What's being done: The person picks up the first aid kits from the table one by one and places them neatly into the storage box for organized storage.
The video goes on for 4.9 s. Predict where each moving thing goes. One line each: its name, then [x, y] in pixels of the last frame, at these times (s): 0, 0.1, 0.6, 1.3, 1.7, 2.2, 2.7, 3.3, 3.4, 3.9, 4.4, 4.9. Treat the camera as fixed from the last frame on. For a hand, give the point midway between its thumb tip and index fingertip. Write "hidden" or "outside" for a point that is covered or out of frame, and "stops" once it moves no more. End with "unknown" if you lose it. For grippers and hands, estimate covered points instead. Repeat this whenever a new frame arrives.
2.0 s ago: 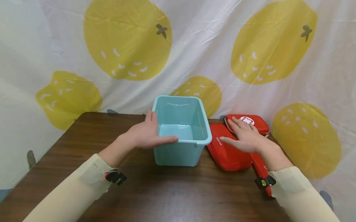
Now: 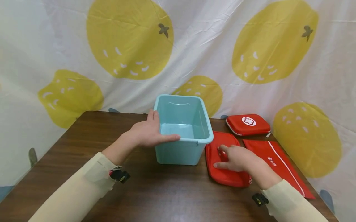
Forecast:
red first aid pouch with white cross: [227, 157] [227, 157] [225, 163] [226, 163] [226, 162] [225, 159] [227, 150] [228, 144] [229, 142] [235, 136] [239, 131] [241, 127]
right hand: [217, 155] [217, 155] [216, 157] [226, 138] [227, 140] [227, 130] [227, 124] [233, 117] [234, 116] [242, 108] [248, 104] [250, 100]

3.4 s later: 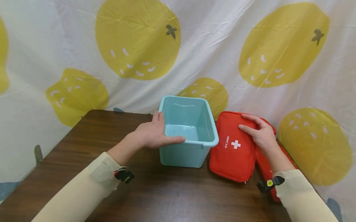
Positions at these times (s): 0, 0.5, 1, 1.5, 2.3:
red first aid pouch with white cross: [234, 146] [240, 140] [245, 135] [246, 131] [256, 113]
right hand: [240, 119] [248, 111] [254, 108] [256, 103] [269, 83]

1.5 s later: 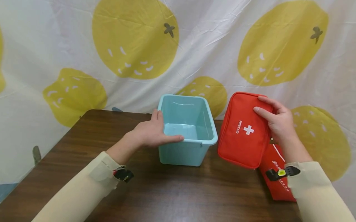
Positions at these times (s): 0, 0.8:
red first aid pouch with white cross: [245, 130] [255, 111]
right hand: [255, 102] [268, 82]

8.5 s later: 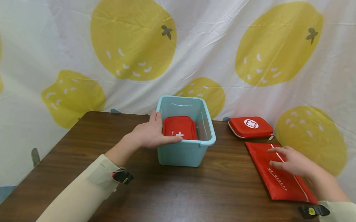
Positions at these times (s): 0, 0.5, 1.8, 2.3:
flat red bag with white zipper: [276, 168] [274, 169] [237, 165] [232, 164]
right hand: [266, 155] [261, 161] [226, 159] [223, 158]

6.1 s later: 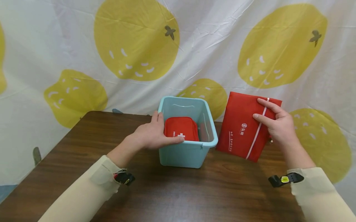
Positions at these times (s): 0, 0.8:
flat red bag with white zipper: [249, 126] [257, 116]
right hand: [254, 106] [267, 95]

